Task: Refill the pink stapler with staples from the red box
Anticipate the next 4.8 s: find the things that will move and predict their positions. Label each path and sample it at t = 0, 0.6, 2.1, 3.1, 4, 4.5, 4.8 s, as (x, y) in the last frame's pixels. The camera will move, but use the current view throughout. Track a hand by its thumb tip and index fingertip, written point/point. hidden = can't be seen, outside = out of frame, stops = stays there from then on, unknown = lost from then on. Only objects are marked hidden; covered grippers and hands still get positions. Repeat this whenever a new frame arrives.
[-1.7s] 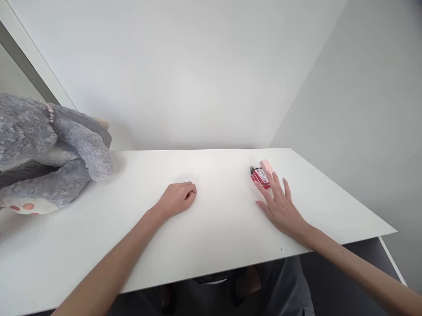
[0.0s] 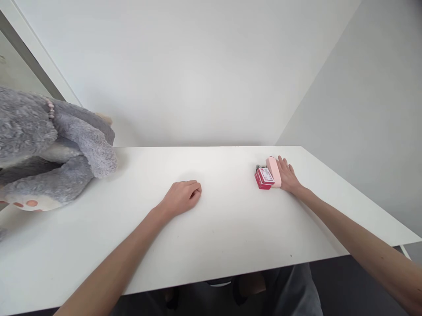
pink stapler: (274, 172) (253, 169) (194, 177) (186, 178) (185, 180) (184, 181) (187, 178)
red staple box: (265, 176) (244, 174) (186, 181) (175, 182) (175, 183) (174, 182) (177, 188)
red staple box: (263, 183) (242, 182) (186, 193) (179, 193) stops
small black clip: (258, 167) (241, 165) (184, 167) (173, 168) (174, 171) (173, 169) hidden
left hand: (194, 192)/(193, 199) (193, 192)/(193, 199) (177, 165)/(182, 167) (158, 159)/(173, 164) (170, 163)/(174, 168) (164, 164)/(174, 171) (173, 167)/(179, 172)
right hand: (267, 178)/(272, 157) (250, 173)/(251, 156) (198, 171)/(195, 163) (185, 174)/(182, 167) (186, 167)/(183, 167) (181, 176)/(180, 168) (186, 171)/(185, 164)

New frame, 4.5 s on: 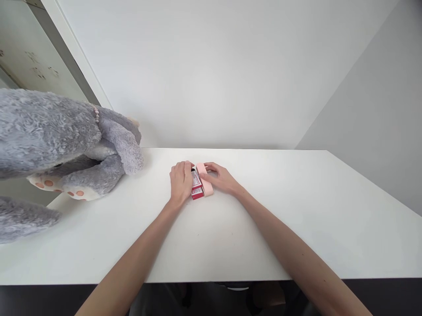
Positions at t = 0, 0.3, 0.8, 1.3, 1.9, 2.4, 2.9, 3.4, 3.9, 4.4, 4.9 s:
pink stapler: (205, 179) (208, 176) (209, 173) (211, 173) (210, 171) (211, 170) (214, 173) (218, 171) (224, 173) (228, 172) (232, 174)
left hand: (186, 163)/(195, 169) (195, 165)/(199, 171) (208, 174)/(205, 171) (204, 186)/(208, 168) (201, 178)/(200, 165) (203, 172)/(201, 169) (207, 174)/(205, 173) (212, 174)/(209, 174) (216, 178)/(213, 176) (213, 178)/(210, 171) (202, 175)/(202, 169)
right hand: (201, 175)/(200, 167) (206, 171)/(204, 163) (205, 170)/(204, 162) (207, 170)/(206, 162) (208, 172)/(206, 168) (210, 171)/(207, 166) (213, 175)/(209, 170) (218, 170)/(211, 165) (224, 161)/(214, 158) (236, 149)/(231, 150) (252, 151)/(251, 154)

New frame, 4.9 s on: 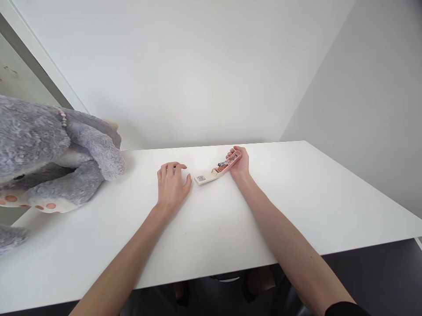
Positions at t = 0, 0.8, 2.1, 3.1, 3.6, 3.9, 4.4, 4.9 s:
pink stapler: (217, 172) (216, 172) (214, 173) (227, 170) stops
red staple box: hidden (182, 166) (182, 174) (197, 162) (195, 165) (188, 166) (185, 172) (181, 174)
left hand: (188, 175)/(187, 169) (181, 171)/(186, 162) (187, 176)/(179, 163) (191, 165)/(186, 158) (186, 161)/(184, 160) (181, 158)/(182, 164) (179, 162)/(179, 169) (176, 161)/(181, 170)
right hand: (236, 147)/(235, 151) (237, 154)/(237, 155) (237, 154)/(235, 154) (201, 169)/(202, 157) (195, 175)/(197, 163) (193, 181)/(194, 167) (196, 176)/(195, 172) (224, 157)/(218, 156)

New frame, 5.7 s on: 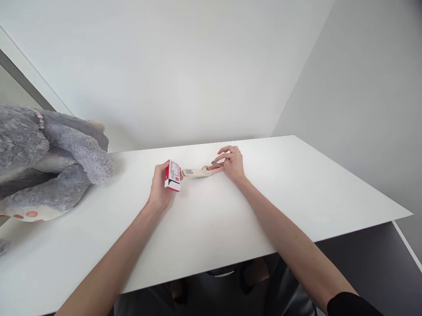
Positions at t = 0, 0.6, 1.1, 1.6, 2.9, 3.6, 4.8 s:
red staple box: (173, 175) (173, 175) (173, 175) (173, 175) (194, 170) (192, 167) (187, 165)
strip of staples: hidden hidden (219, 162) (219, 161) (207, 168) stops
left hand: (171, 163)/(176, 173) (170, 162)/(176, 173) (170, 163)/(175, 173) (171, 162)/(176, 172) (190, 168)/(185, 161) (187, 166)/(185, 160) (181, 163)/(180, 158)
right hand: (228, 163)/(214, 163) (226, 162)/(213, 164) (225, 160)/(216, 164) (224, 159)/(218, 163) (213, 161)/(210, 166) (209, 166)/(206, 171) (208, 163)/(206, 163)

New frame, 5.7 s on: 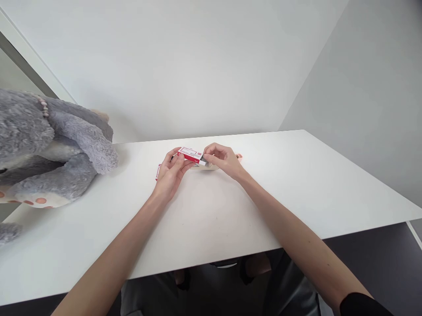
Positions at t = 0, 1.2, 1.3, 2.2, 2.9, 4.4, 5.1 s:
red staple box: (191, 155) (191, 153) (191, 154) (207, 159) (205, 160) (182, 171) hidden
left hand: (185, 153)/(184, 150) (184, 153)/(183, 145) (184, 153)/(184, 145) (205, 170)/(201, 159) (205, 170)/(201, 157) (185, 171)/(185, 161) (198, 172)/(197, 166)
right hand: (204, 155)/(207, 159) (207, 152)/(204, 149) (206, 151)/(205, 149) (215, 146)/(211, 145) (211, 148)/(207, 146) (245, 140)/(241, 142) (236, 144)/(236, 143)

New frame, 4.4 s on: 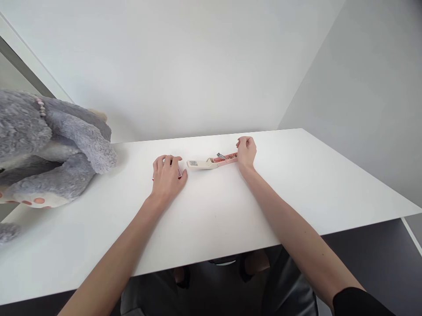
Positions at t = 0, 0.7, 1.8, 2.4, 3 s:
pink stapler: (213, 162) (212, 163) (207, 162) (197, 169) (192, 163)
red staple box: (180, 170) hidden (161, 181) (161, 181) hidden
left hand: (184, 170)/(183, 160) (196, 171)/(196, 166) (199, 175)/(194, 161) (199, 177)/(191, 156) (193, 173)/(184, 154)
right hand: (243, 139)/(239, 141) (234, 143)/(235, 142) (206, 148)/(204, 147) (196, 162)/(187, 157) (203, 155)/(199, 148)

